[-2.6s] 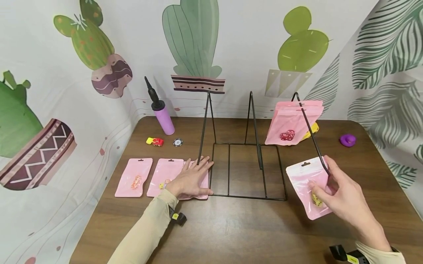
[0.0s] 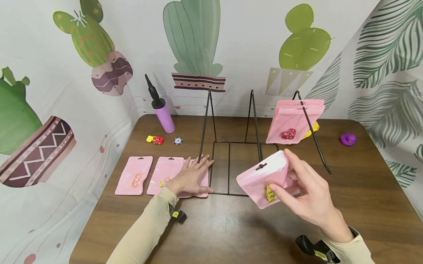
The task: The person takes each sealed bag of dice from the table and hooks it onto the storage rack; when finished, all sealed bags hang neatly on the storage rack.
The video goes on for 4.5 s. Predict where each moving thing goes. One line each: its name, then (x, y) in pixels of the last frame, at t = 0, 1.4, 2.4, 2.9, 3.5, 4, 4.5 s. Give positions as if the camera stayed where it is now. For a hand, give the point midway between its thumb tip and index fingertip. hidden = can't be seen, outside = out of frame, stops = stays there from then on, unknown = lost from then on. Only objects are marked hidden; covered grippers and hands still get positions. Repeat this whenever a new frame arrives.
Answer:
pink bag of yellow dice: (266, 180) (251, 118) (252, 116) stops
right hand: (281, 172) (265, 106) (264, 126) (264, 154) (272, 171) (276, 180) (278, 181)

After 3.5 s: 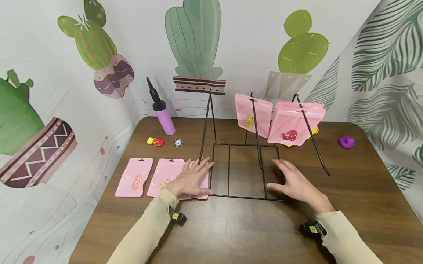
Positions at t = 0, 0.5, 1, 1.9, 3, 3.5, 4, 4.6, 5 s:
pink bag of yellow dice: (202, 181) (202, 181) (202, 181) (202, 181) (198, 179) (198, 178) (200, 178) (218, 182) (234, 191)
right hand: (272, 173) (276, 182) stops

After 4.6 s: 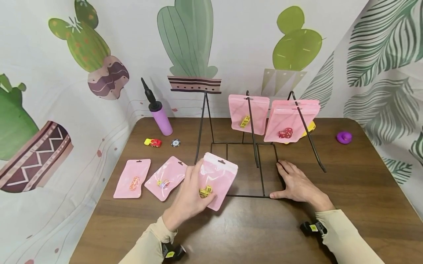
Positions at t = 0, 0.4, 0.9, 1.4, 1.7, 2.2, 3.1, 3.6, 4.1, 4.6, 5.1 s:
pink bag of yellow dice: (215, 181) (230, 190) (242, 193) (249, 186) (248, 184) (248, 175) (248, 119) stops
left hand: (210, 179) (223, 188) (235, 192) (239, 185) (239, 181) (241, 171) (242, 117) (241, 123) (228, 139) (203, 155) (177, 163)

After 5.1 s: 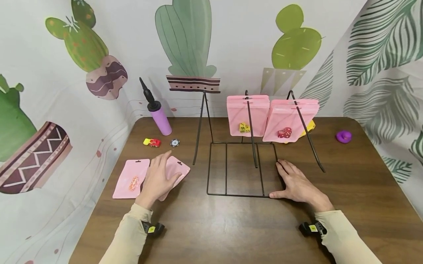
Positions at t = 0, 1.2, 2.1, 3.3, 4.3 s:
pink bag of multicolored dice: (171, 175) (170, 176) (171, 175) (181, 181) (187, 176)
left hand: (176, 163) (164, 174) (165, 173) (174, 180) (179, 176)

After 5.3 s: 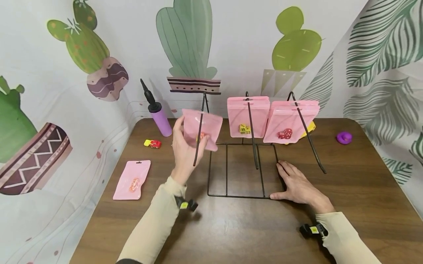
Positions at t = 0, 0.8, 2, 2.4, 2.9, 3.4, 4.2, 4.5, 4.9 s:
pink bag of multicolored dice: (202, 130) (204, 114) stops
left hand: (197, 126) (200, 112) (191, 137) (171, 153) (154, 163) (146, 167) (131, 176) stops

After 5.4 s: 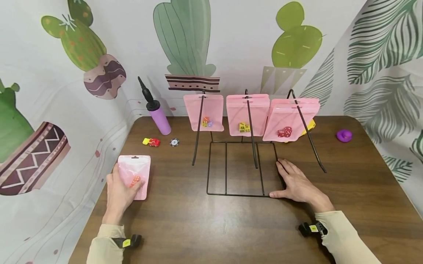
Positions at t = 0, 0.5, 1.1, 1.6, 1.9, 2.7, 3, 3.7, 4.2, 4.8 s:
pink bag of orange dice: (134, 176) (140, 176) (149, 179) (161, 183) (170, 189) (178, 183) (180, 182) (187, 172) (198, 129) (201, 119)
left hand: (129, 173) (136, 173) (144, 176) (158, 179) (167, 183) (177, 176) (177, 176) (185, 165) (196, 121) (200, 113)

